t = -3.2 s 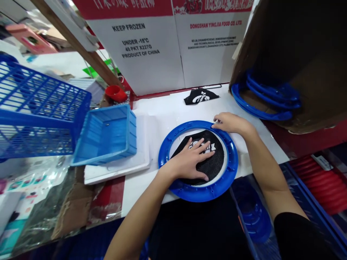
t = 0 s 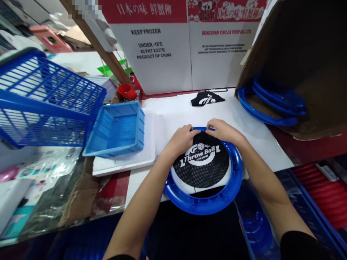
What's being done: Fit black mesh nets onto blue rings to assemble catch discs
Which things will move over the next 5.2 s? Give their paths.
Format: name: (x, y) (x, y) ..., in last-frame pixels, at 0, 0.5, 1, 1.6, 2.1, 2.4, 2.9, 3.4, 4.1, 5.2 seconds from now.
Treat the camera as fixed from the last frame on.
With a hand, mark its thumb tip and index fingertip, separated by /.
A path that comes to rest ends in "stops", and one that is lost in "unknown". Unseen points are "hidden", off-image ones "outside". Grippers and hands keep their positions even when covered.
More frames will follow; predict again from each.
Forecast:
blue plastic ring: (203, 170) (202, 170) (199, 163) (201, 159) (202, 157) stops
black Throw Ball mesh net: (201, 160) (201, 159) (196, 157) (198, 154) stops
left hand: (192, 135)/(199, 132) (205, 181)/(207, 177) (199, 172)/(204, 174) (202, 180)/(206, 187) (215, 183)/(210, 184) (209, 183)/(211, 185) (206, 186)/(211, 189) (208, 185)/(210, 187) (208, 185)/(211, 187) (209, 185)/(208, 187)
right hand: (207, 131)/(208, 133) (220, 178)/(214, 176) (211, 173)/(204, 171) (212, 178)/(209, 180) (214, 180)/(213, 183) (216, 180)/(213, 182) (217, 183)/(216, 189) (218, 183)/(216, 189) (218, 183)/(214, 190) (220, 187)/(219, 192)

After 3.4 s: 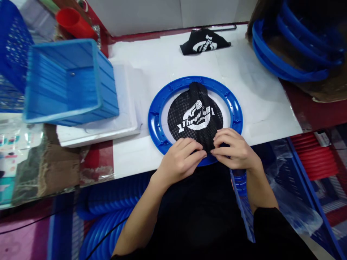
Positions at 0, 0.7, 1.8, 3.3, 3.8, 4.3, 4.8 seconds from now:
blue plastic ring: (196, 121) (196, 121) (195, 121) (209, 139) (209, 140) (209, 141) (202, 137)
black Throw Ball mesh net: (195, 118) (195, 118) (194, 118) (205, 133) (205, 135) (206, 135) (199, 132)
left hand: (203, 153)/(205, 155) (203, 153)/(206, 155) (204, 153)/(203, 155) (179, 116)/(182, 116) (171, 115)/(177, 117) (170, 115)/(175, 120) (161, 121)/(168, 110)
right hand: (214, 150)/(211, 157) (214, 151)/(210, 157) (216, 155)/(215, 159) (183, 110)/(180, 112) (176, 108)/(180, 110) (177, 109)/(181, 110) (226, 134)/(225, 127)

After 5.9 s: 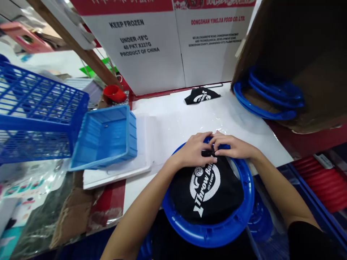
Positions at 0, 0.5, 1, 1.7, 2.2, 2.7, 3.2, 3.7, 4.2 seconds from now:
blue plastic ring: (209, 191) (213, 204) (213, 201) (211, 202) (211, 201) (213, 201) (215, 208) stops
black Throw Ball mesh net: (207, 186) (212, 198) (212, 193) (212, 193) (212, 194) (212, 192) (213, 200) (213, 202) (213, 198)
left hand: (215, 160)/(213, 155) (212, 159)/(210, 159) (213, 151)/(212, 153) (209, 151)/(209, 154) (209, 151)/(210, 153) (194, 163)/(194, 159) (194, 174)/(193, 168) (183, 167)/(187, 169) (185, 162)/(187, 167)
right hand: (214, 154)/(216, 155) (216, 155)/(214, 157) (217, 148)/(216, 152) (219, 148)/(215, 152) (218, 147)/(215, 152) (226, 163)/(208, 164) (209, 165)/(201, 162) (206, 157)/(206, 159) (207, 152)/(208, 156)

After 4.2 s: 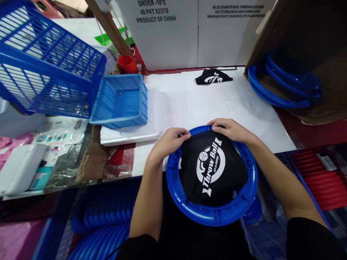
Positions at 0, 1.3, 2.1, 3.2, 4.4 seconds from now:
blue plastic ring: (212, 176) (210, 172) (210, 171) (208, 171) (208, 168)
black Throw Ball mesh net: (212, 168) (210, 166) (210, 166) (208, 164) (207, 162)
left hand: (190, 135)/(191, 140) (195, 131)/(196, 135) (194, 130)/(196, 134) (199, 134)/(202, 135) (194, 131)/(194, 131)
right hand: (212, 128)/(212, 133) (204, 131)/(204, 134) (203, 127)/(204, 130) (204, 127)/(205, 131) (227, 155)/(220, 147)

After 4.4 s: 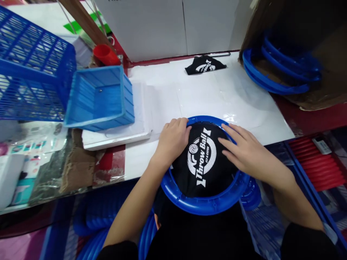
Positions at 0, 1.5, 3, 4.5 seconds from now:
blue plastic ring: (205, 165) (209, 173) (209, 168) (216, 170)
black Throw Ball mesh net: (203, 158) (207, 166) (206, 161) (212, 164)
left hand: (188, 127)/(188, 126) (190, 130)/(189, 134) (190, 126)/(189, 131) (208, 140)/(211, 136)
right hand: (224, 150)/(217, 142) (219, 131)/(219, 132) (221, 125)/(221, 129) (216, 137)/(211, 135)

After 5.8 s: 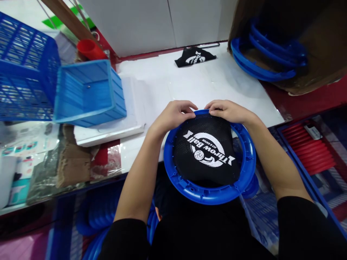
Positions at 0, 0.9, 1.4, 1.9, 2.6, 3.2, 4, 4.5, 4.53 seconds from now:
blue plastic ring: (210, 157) (209, 158) (208, 156) (207, 156) (206, 155) (203, 153) (205, 155) stops
left hand: (194, 116)/(198, 112) (193, 117)/(194, 118) (192, 115)/(195, 115) (192, 115)/(195, 116) (195, 118)/(194, 119) (200, 136)/(204, 128) (193, 121)/(192, 123) (191, 116)/(190, 120) (191, 116)/(190, 119)
right hand: (209, 114)/(210, 118) (211, 114)/(208, 118) (201, 113)/(203, 115) (201, 113)/(202, 115) (220, 125)/(219, 128) (217, 135)/(219, 135) (222, 127)/(226, 128) (228, 120)/(229, 124) (228, 120)/(229, 124)

